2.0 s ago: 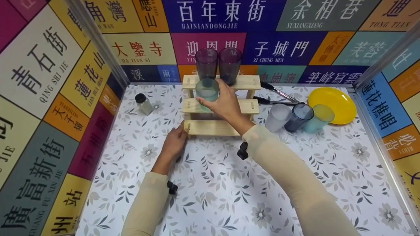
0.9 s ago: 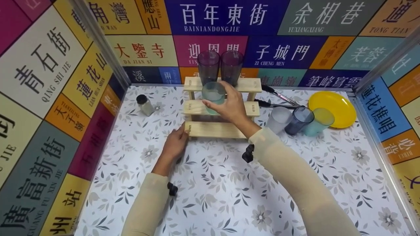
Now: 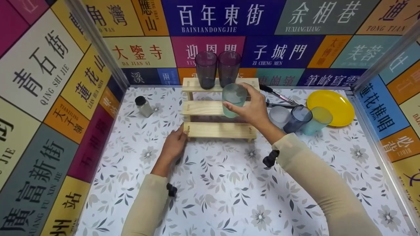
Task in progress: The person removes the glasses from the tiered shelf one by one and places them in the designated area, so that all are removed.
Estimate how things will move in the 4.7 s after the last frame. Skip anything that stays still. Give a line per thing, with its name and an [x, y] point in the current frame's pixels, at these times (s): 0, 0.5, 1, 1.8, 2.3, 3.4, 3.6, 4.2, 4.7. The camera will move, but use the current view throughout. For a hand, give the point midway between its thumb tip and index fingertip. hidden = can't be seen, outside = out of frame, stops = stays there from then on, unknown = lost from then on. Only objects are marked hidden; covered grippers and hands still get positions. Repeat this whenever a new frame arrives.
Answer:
teal translucent glass: [234, 100] [252, 105] [270, 114] [284, 125] [287, 134] [287, 139] [287, 139] [286, 139] [276, 142]
right hand: [234, 91] [251, 97] [267, 105] [279, 120] [284, 127] [284, 132] [285, 132] [284, 132] [289, 124]

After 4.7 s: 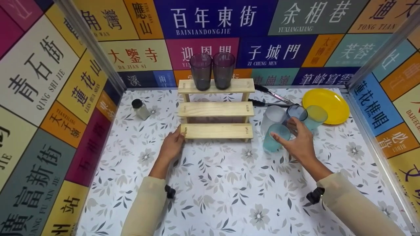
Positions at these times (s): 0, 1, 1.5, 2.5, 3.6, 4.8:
right hand: [284, 123] [269, 93] [254, 83] [233, 68] [226, 59] [226, 62]

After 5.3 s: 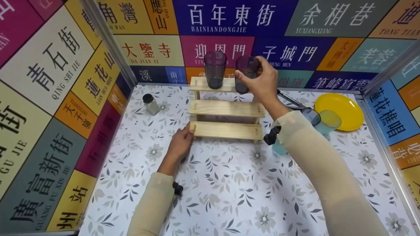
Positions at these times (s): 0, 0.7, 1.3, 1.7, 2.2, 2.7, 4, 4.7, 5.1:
dark smoky glass: [246, 73] [259, 81] [273, 90] [283, 94] [295, 100] [306, 109] [321, 126] [315, 134] [312, 138]
right hand: [247, 64] [260, 71] [275, 81] [285, 86] [298, 91] [311, 97] [326, 117] [319, 127] [315, 130]

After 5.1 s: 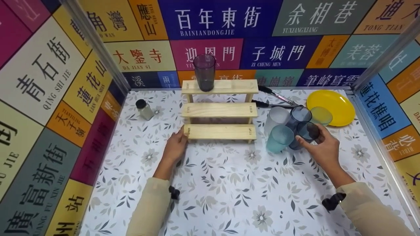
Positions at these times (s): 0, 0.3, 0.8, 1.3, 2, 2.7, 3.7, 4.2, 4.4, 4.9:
right hand: [307, 127] [307, 128] [307, 129] [307, 129] [311, 122] [301, 102] [255, 84] [234, 78] [228, 76] [215, 69]

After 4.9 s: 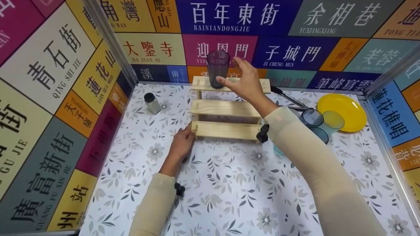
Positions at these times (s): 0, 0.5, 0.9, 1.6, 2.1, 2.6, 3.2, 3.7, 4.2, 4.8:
dark smoky glass: [217, 69] [217, 69] [218, 68] [227, 67] [254, 74] [279, 83] [300, 93] [317, 105] [339, 115] [351, 127]
right hand: [229, 66] [221, 59] [220, 57] [228, 57] [254, 64] [280, 72] [303, 84] [321, 94] [344, 105] [354, 118]

